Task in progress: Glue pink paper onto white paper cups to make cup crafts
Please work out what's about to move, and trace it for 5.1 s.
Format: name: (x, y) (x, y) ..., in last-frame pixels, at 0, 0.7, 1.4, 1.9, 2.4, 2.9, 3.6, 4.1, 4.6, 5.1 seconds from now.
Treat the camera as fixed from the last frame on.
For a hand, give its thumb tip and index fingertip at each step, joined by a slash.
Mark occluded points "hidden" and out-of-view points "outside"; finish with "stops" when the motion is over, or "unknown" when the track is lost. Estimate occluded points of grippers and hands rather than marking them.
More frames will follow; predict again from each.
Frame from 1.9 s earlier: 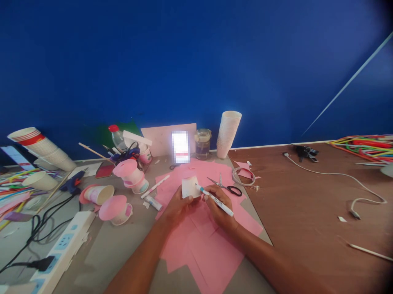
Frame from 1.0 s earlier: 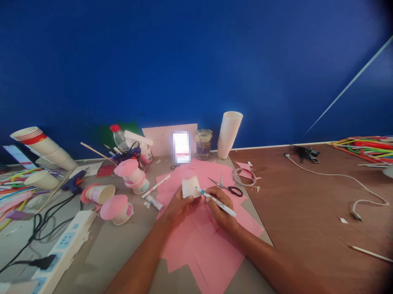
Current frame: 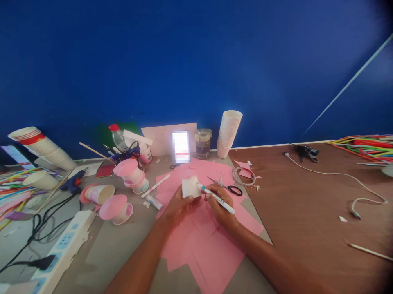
white marker pen with blue collar: (219, 199) (218, 199) (219, 199) (219, 200) (220, 200) (219, 200) (220, 199) (220, 198) (220, 200) (215, 209)
right hand: (209, 193)/(205, 191) (208, 193)/(205, 191) (209, 193)/(206, 191) (209, 194)/(206, 192) (209, 194)/(206, 192) (209, 194)/(206, 191) (209, 193)/(207, 191) (209, 193)/(207, 189) (209, 194)/(206, 191) (204, 203)/(201, 197)

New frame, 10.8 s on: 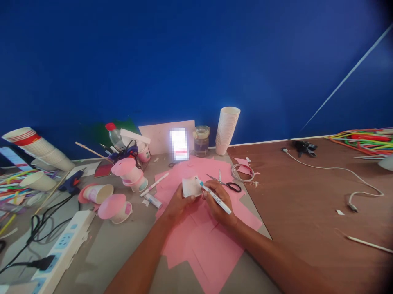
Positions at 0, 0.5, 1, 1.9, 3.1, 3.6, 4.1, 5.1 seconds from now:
white marker pen with blue collar: (217, 198) (216, 198) (217, 199) (212, 204) (211, 207) (211, 206) (214, 205) (212, 198)
left hand: (197, 195)/(195, 183) (197, 196)/(194, 184) (196, 195)/(195, 183) (189, 191)/(190, 182) (192, 193)/(190, 183) (192, 193)/(190, 182) (192, 193)/(191, 182) (187, 189)/(190, 180)
right hand: (206, 193)/(204, 188) (205, 192)/(203, 188) (205, 193)/(203, 188) (203, 198)/(201, 183) (201, 201)/(197, 192) (202, 199)/(197, 192) (205, 196)/(201, 191) (204, 194)/(204, 181)

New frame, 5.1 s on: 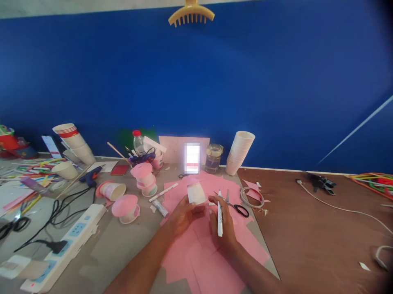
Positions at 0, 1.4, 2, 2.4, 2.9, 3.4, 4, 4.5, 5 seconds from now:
white marker pen with blue collar: (220, 216) (217, 220) (216, 220) (216, 222) (214, 224) stops
right hand: (212, 211)/(214, 197) (210, 215)/(208, 202) (209, 215)/(207, 202) (209, 215)/(207, 202) (207, 219)/(204, 203) stops

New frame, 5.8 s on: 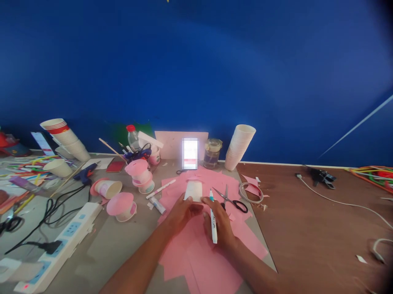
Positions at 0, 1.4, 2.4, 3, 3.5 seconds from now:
white marker pen with blue collar: (213, 220) (226, 209) (217, 215) (217, 217) (212, 226)
right hand: (207, 213)/(204, 200) (218, 203)/(221, 189) (209, 210)/(209, 196) (209, 212)/(209, 197) (204, 218)/(202, 204)

